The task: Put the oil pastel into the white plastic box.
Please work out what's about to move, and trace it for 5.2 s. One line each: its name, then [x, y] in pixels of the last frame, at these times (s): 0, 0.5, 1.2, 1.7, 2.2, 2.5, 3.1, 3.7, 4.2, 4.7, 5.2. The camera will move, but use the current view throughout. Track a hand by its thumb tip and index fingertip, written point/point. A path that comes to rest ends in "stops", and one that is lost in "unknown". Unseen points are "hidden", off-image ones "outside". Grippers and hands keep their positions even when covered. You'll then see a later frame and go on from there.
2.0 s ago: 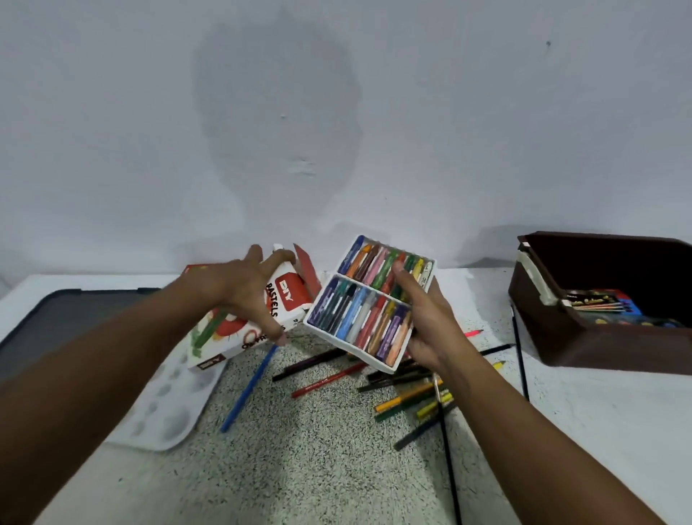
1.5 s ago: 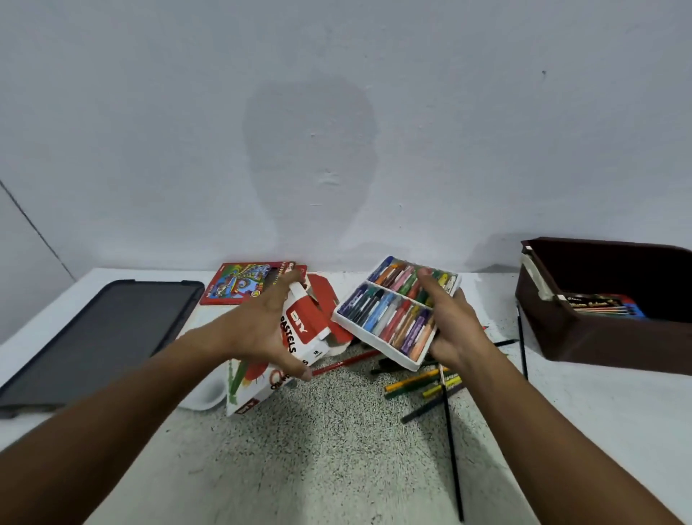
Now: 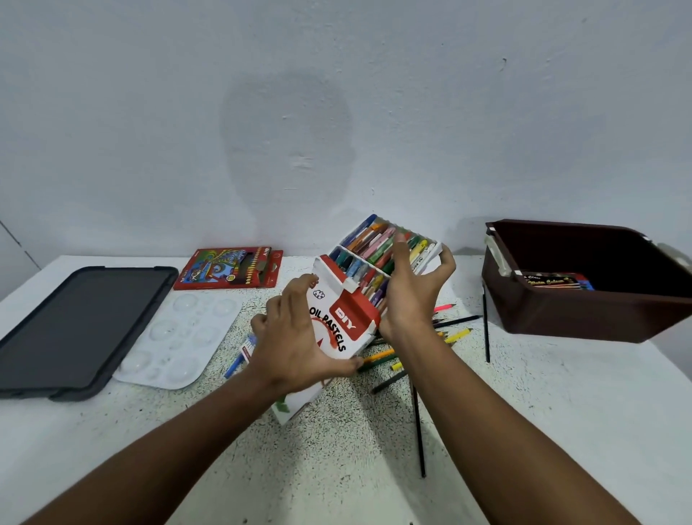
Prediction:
white plastic tray of oil pastels: [376, 266] [346, 270] [346, 293] hidden hidden hidden hidden hidden hidden hidden hidden
oil pastels cardboard box: [316, 338] [308, 334] [312, 352] [309, 347] [305, 333] [307, 333] [314, 339] [313, 333] [314, 330] [324, 323] [429, 268]
left hand: [362, 361]/[313, 275] [353, 345]/[298, 267] [356, 366]/[320, 288] [351, 369]/[302, 284] [341, 355]/[291, 271] [343, 365]/[298, 277] [344, 378]/[306, 282] [342, 372]/[307, 279] [346, 366]/[310, 278] [358, 359]/[321, 269] [384, 275]/[373, 255]
right hand: [395, 233]/[427, 242] [366, 252]/[379, 244] [359, 286]/[370, 273] [337, 293]/[332, 306] [326, 275]/[328, 305] [316, 281]/[308, 281] [329, 294]/[331, 280] [330, 303]/[314, 302] [323, 293]/[329, 289] [336, 294]/[343, 282] [471, 240]/[483, 213]

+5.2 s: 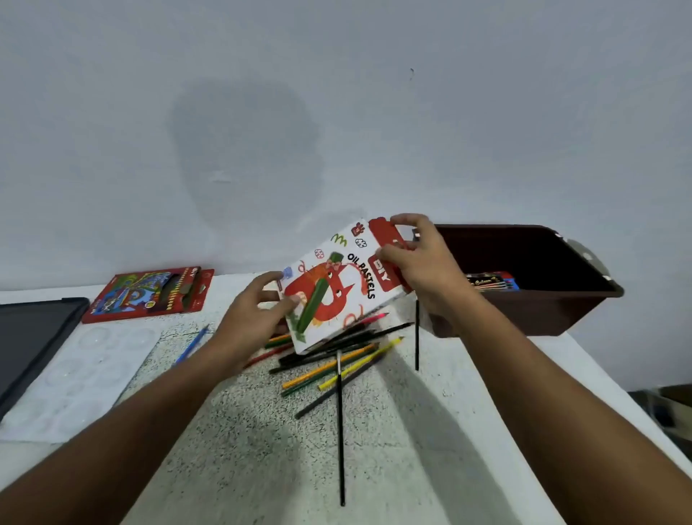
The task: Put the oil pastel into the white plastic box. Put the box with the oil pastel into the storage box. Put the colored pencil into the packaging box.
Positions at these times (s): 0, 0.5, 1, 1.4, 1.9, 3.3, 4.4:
oil pastels cardboard box: [341, 284] [494, 247] [480, 283] [474, 285] stops
red colored pencil box: [149, 293] [149, 293] [149, 293] [149, 293] [149, 293] [147, 292] [213, 443]
long black paintbrush: [341, 428] [341, 428] [341, 428] [341, 428] [341, 428] [299, 328] [310, 337]
gray colored pencil: [337, 388] [337, 388] [337, 388] [337, 388] [337, 388] [337, 388] [363, 352]
left hand: [297, 293]/[288, 273] [466, 249]/[456, 223] [451, 263]/[457, 256] [285, 311]/[291, 312] [154, 390]/[116, 361] [167, 315]/[176, 297] [250, 482]/[270, 442]
right hand: [378, 253]/[391, 223] [528, 230]/[531, 229] [505, 283]/[520, 281] [501, 259]/[516, 261] [349, 380]/[322, 379] [334, 329]/[337, 326] [396, 363]/[387, 356]

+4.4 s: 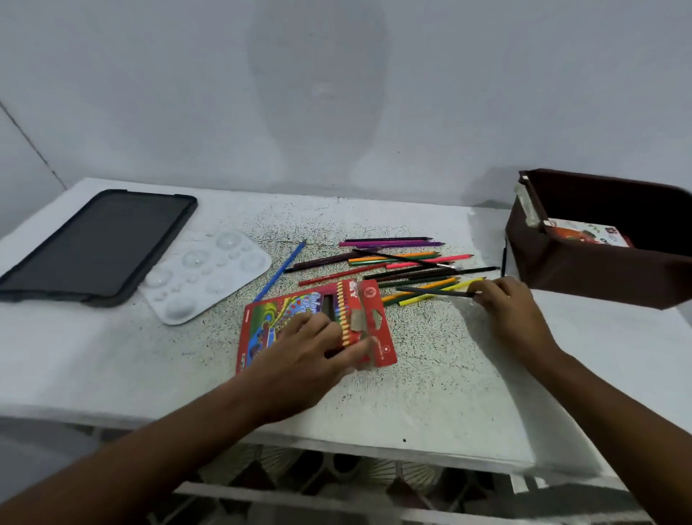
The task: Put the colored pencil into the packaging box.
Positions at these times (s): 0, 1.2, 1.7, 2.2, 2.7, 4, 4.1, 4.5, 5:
red colored pencil box: [316, 328] [302, 349] [284, 346] [260, 345] [259, 338] [307, 338] [309, 338] [321, 332] [321, 332]
gray colored pencil: [435, 291] [357, 363] hidden hidden hidden hidden hidden hidden hidden
blue colored pencil: [279, 272] [279, 272] [279, 272] [276, 275] [272, 272] [361, 354] hidden hidden hidden
left hand: [347, 364]/[367, 337] [277, 402]/[273, 309] [259, 398]/[252, 307] [234, 397]/[226, 310] [236, 395]/[225, 307] [281, 390]/[275, 302] [283, 388]/[278, 301] [295, 381]/[291, 297] [296, 382]/[289, 297]
right hand: [480, 301]/[472, 293] [372, 359]/[350, 351] [353, 347]/[335, 336] [314, 256]/[298, 247] [303, 249]/[299, 243] [374, 354]/[357, 343] [388, 336]/[369, 327] [484, 290]/[472, 275] [477, 293]/[469, 287]

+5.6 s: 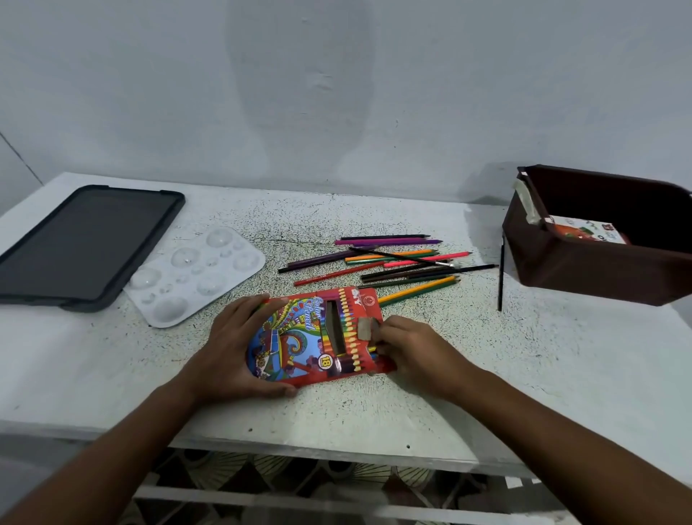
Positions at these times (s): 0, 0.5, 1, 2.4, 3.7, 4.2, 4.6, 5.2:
green colored pencil: [418, 293] [418, 293] [415, 296] [372, 335] hidden hidden hidden hidden
yellow-orange colored pencil: [417, 289] [417, 289] [417, 289] [417, 289] [377, 330] hidden hidden hidden
dark green colored pencil: [404, 281] [404, 281] [404, 281] [404, 281] [404, 281] [404, 281] [403, 287] [401, 317]
left hand: [293, 389]/[283, 299] [293, 388]/[284, 300] [294, 388]/[284, 298] [282, 400]/[282, 293] [286, 394]/[281, 290] stops
right hand: [380, 358]/[368, 344] [438, 293]/[426, 284] [451, 291]/[446, 282] [382, 334]/[368, 334] [374, 342]/[366, 326] [409, 298]/[400, 286] [450, 296]/[443, 291] [436, 316]/[428, 310]

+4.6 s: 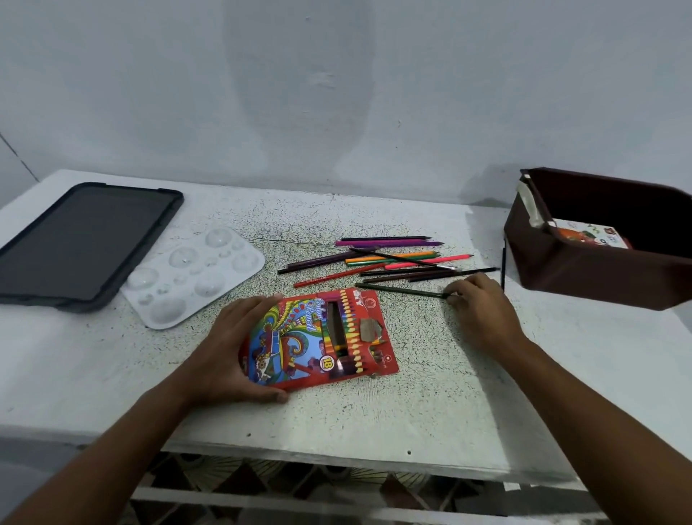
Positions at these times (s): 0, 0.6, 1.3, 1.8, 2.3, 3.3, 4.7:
dark green colored pencil: [404, 290] [404, 321] hidden hidden hidden hidden hidden
black colored pencil: [454, 274] [454, 274] [454, 274] [451, 275] [431, 296] hidden hidden
brown colored pencil: [400, 277] [400, 277] [400, 277] [400, 277] [400, 277] [400, 277] [397, 320]
right hand: [451, 299]/[444, 293] [438, 320]/[430, 313] [381, 326]/[368, 323] [500, 285]/[485, 263] [473, 291]/[462, 288] [382, 322]/[367, 321] [425, 323]/[414, 311]

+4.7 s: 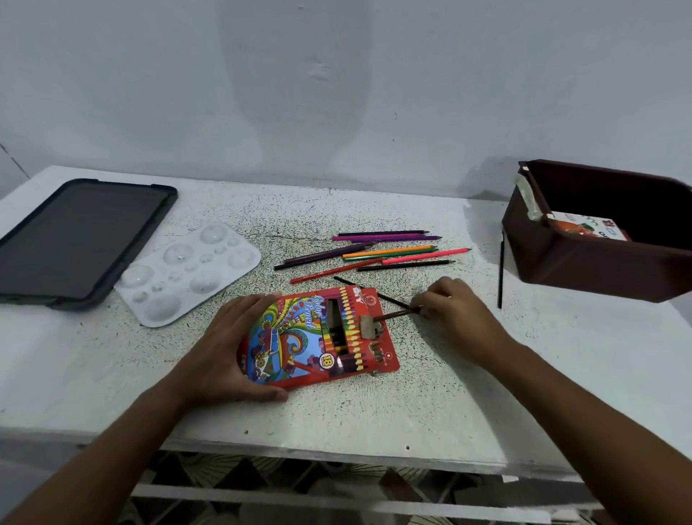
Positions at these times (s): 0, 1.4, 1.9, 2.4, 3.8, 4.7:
dark brown colored pencil: [405, 265] [413, 271] [385, 315] hidden hidden hidden
red colored pencil: [335, 271] [335, 271] [335, 271] [335, 271] [387, 297] [368, 298]
right hand: [423, 318]/[412, 306] [465, 278]/[454, 273] [402, 314]/[391, 303] [382, 276]/[370, 271] [425, 298]/[413, 291] [378, 294]/[363, 287]

